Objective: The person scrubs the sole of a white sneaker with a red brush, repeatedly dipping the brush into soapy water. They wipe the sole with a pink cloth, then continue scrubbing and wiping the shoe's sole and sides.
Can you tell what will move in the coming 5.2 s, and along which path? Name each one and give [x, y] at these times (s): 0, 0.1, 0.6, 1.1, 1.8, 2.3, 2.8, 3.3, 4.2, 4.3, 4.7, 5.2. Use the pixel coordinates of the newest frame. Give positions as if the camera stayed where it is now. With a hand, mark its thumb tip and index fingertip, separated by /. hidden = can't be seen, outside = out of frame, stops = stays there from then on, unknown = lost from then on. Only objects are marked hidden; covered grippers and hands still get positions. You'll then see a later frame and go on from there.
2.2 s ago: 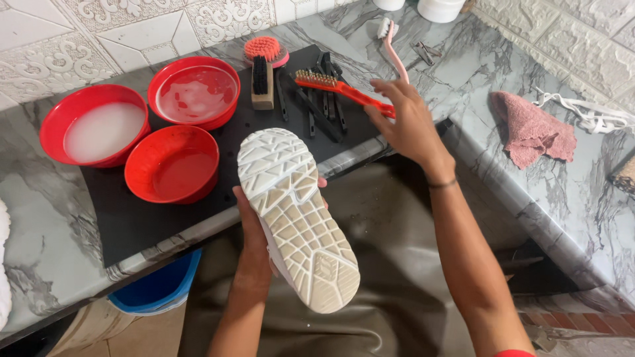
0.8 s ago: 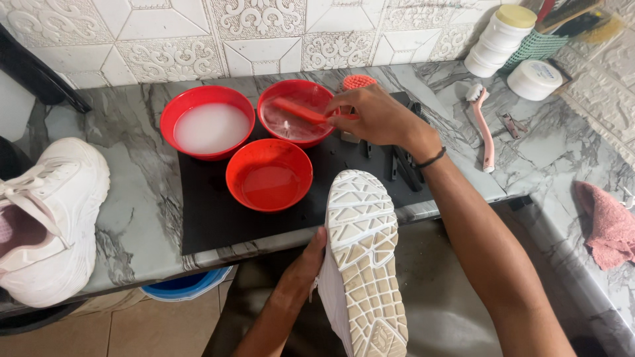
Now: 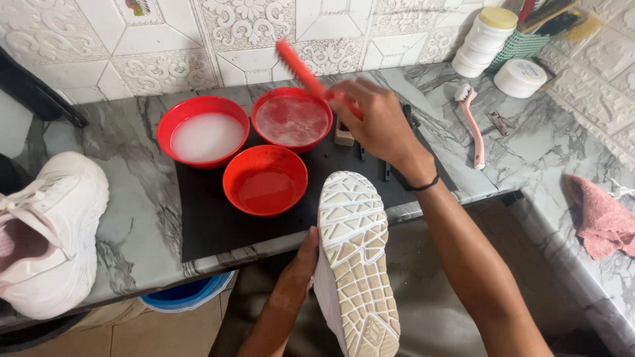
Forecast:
white sneaker: [357, 264] [360, 262] [360, 267] [363, 265] [361, 270] [366, 274] [362, 273] [357, 279] [404, 324] [407, 328] [425, 300] [426, 294]
red long-handled brush: [319, 89] [321, 97] [237, 123] [233, 131] [242, 122] [295, 176] [309, 161] [403, 206] [449, 294] [446, 299] [483, 270] [465, 282]
left hand: [312, 234]/[344, 236] [316, 231]/[348, 234] [317, 237]/[346, 242] [314, 234]/[353, 239] [319, 237]/[353, 245] [327, 238]/[359, 245] [325, 237]/[360, 246] [320, 244]/[346, 243] [396, 287]/[402, 259] [405, 283]/[408, 264] [416, 252]/[423, 231] [418, 250]/[426, 230]
right hand: [333, 106]/[329, 93] [332, 113]/[331, 101] [243, 129]/[244, 118] [237, 135]/[235, 124] [258, 128]/[251, 118] [301, 189]/[298, 175] [323, 167]/[309, 159] [439, 224]/[405, 203] [437, 283]/[455, 303] [437, 283]/[454, 303] [477, 255]/[488, 277] [466, 260]/[476, 282]

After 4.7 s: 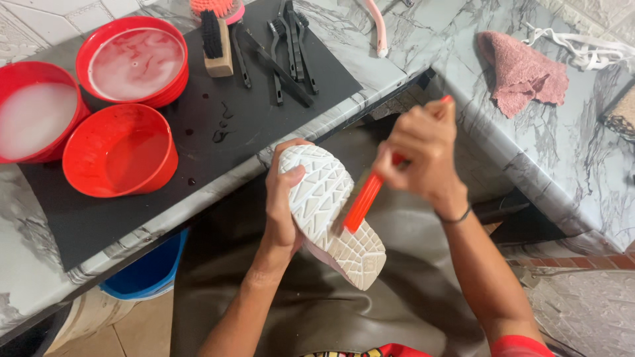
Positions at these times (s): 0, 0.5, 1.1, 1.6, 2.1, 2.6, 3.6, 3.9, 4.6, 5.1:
white sneaker: [330, 218] [327, 213] [328, 214] [321, 211] [324, 209] [320, 204] [329, 207] [335, 207] [324, 201] [324, 202]
red long-handled brush: [389, 167] [371, 185] [386, 152] [360, 190] [355, 191] [385, 156] [364, 179] [371, 165] [369, 185] [389, 144]
left hand: [305, 172]/[318, 145] [304, 170]/[319, 143] [293, 166]/[313, 142] [288, 167]/[308, 141] [305, 162]/[320, 140] [295, 164]/[302, 143] [307, 159]/[316, 140] [313, 160]/[323, 139] [295, 159]/[310, 135] [293, 155]/[309, 131]
right hand: [379, 154]/[396, 173] [367, 162]/[383, 182] [372, 147]/[390, 164] [352, 164]/[372, 186] [351, 162]/[373, 179] [376, 137]/[395, 158] [350, 166]/[373, 181] [352, 155]/[375, 172] [362, 159]/[383, 177] [376, 139]/[394, 158]

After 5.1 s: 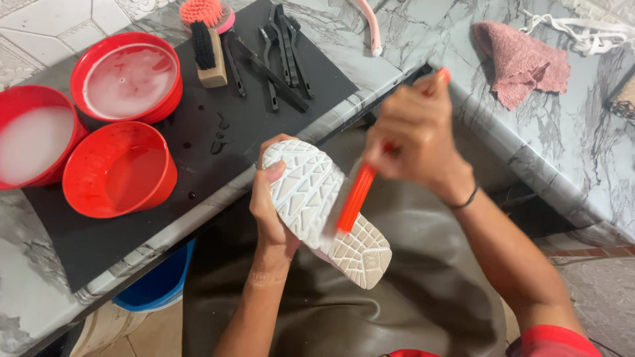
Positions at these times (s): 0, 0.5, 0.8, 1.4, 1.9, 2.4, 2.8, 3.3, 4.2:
white sneaker: [322, 214] [322, 214] [319, 209] [310, 202] [313, 204] [311, 202] [305, 195] [303, 189] [300, 185]
red long-handled brush: [385, 152] [391, 138] [384, 141] [358, 187] [382, 154] [383, 148] [363, 192] [381, 168] [358, 220]
left hand: [288, 170]/[303, 143] [284, 170]/[300, 143] [277, 170]/[291, 142] [267, 159]/[285, 130] [265, 159]/[280, 130] [262, 160]/[276, 131] [258, 152]/[272, 124] [245, 151]/[257, 123] [254, 151]/[266, 122]
right hand: [371, 147]/[390, 165] [366, 145]/[388, 162] [367, 142]/[387, 159] [347, 167]/[374, 184] [368, 150]/[389, 169] [361, 152]/[383, 169] [356, 163]/[378, 180] [368, 154]/[392, 174] [356, 188]/[379, 199]

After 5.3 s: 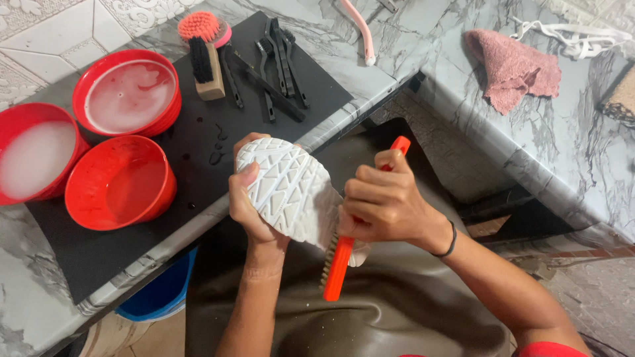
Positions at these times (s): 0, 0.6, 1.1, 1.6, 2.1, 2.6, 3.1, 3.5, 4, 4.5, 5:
white sneaker: [302, 201] [305, 204] [310, 207] [326, 228] [351, 271] [355, 274] [352, 276] [348, 275] [348, 271] [339, 249] [294, 180]
red long-handled brush: [359, 218] [364, 206] [361, 219] [366, 200] [354, 200] [345, 207] [345, 255] [358, 204] [364, 200] [365, 221] [335, 127]
left hand: [255, 174]/[267, 144] [255, 171]/[266, 145] [266, 167]/[285, 140] [310, 160]/[332, 161] [344, 209]/[355, 216] [340, 221]/[344, 226] [350, 213]/[360, 213] [348, 208]/[349, 221] [341, 209]/[354, 221] [323, 190]/[358, 197] [261, 126]/[313, 123]
right hand: [350, 195]/[375, 207] [352, 192]/[374, 207] [351, 195]/[376, 210] [348, 190]/[373, 201] [331, 218]/[354, 215] [321, 234]/[344, 226] [321, 264]/[340, 255] [334, 225]/[357, 218] [341, 224]/[363, 219] [345, 212]/[373, 216] [321, 126]/[340, 142]

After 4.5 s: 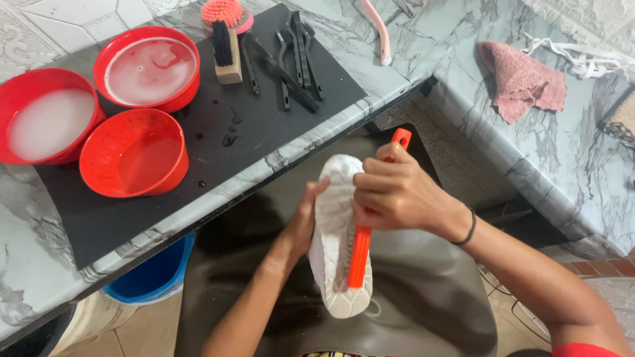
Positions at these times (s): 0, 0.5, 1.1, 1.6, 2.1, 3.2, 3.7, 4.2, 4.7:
white sneaker: [340, 236] [305, 163] [305, 165] [301, 169] [304, 160] [309, 167] [312, 167] [311, 160] [305, 162]
red long-handled brush: [371, 208] [357, 112] [364, 91] [348, 162] [336, 148] [322, 144] [348, 95] [369, 91] [348, 126]
left hand: [330, 177]/[362, 189] [279, 106]/[328, 108] [279, 106]/[325, 107] [274, 107]/[301, 123] [282, 108]/[322, 107] [288, 119]/[303, 120] [295, 112]/[326, 114] [281, 111]/[319, 114] [274, 109]/[316, 117]
right hand: [353, 198]/[379, 204] [339, 109]/[357, 125] [348, 94]/[363, 108] [335, 134]/[355, 152] [336, 119]/[352, 131] [312, 125]/[330, 136] [330, 90]/[352, 110] [353, 99]/[366, 115] [332, 115]/[358, 131]

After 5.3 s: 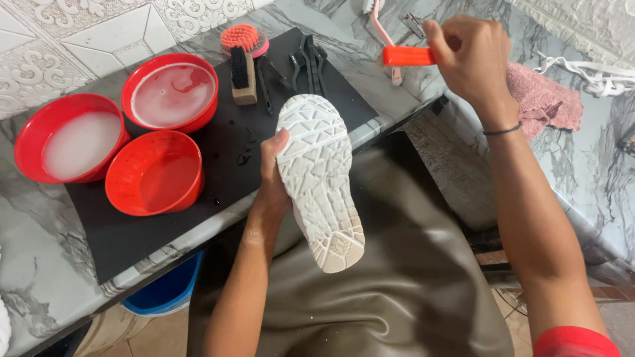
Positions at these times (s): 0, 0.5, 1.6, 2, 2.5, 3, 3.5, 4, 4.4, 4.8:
white sneaker: [319, 183] [313, 182] [339, 203] [347, 240] [333, 252] [339, 247] [332, 232] [324, 218] [324, 214] [318, 207]
red long-handled brush: [432, 56] [396, 62] [402, 69] stops
pink cloth: [544, 102] [544, 102] [446, 155] [364, 211] [404, 214] [350, 221] [374, 265] [369, 253] [388, 234] [371, 257]
left hand: [283, 138]/[322, 128] [271, 136]/[309, 122] [315, 160]/[333, 150] [345, 192]/[353, 189] [307, 199]/[334, 190] [319, 192]/[345, 182] [300, 189]/[320, 179] [303, 200]/[303, 159] [305, 206]/[301, 162] [293, 210]/[287, 161]
right hand: [430, 34]/[445, 67] [413, 77]/[400, 67] [470, 203]/[472, 171] [376, 285]/[338, 267] [438, 216]/[412, 204] [358, 270]/[334, 235] [362, 294]/[353, 261] [353, 249]/[346, 232] [367, 225]/[367, 215] [350, 260]/[344, 251]

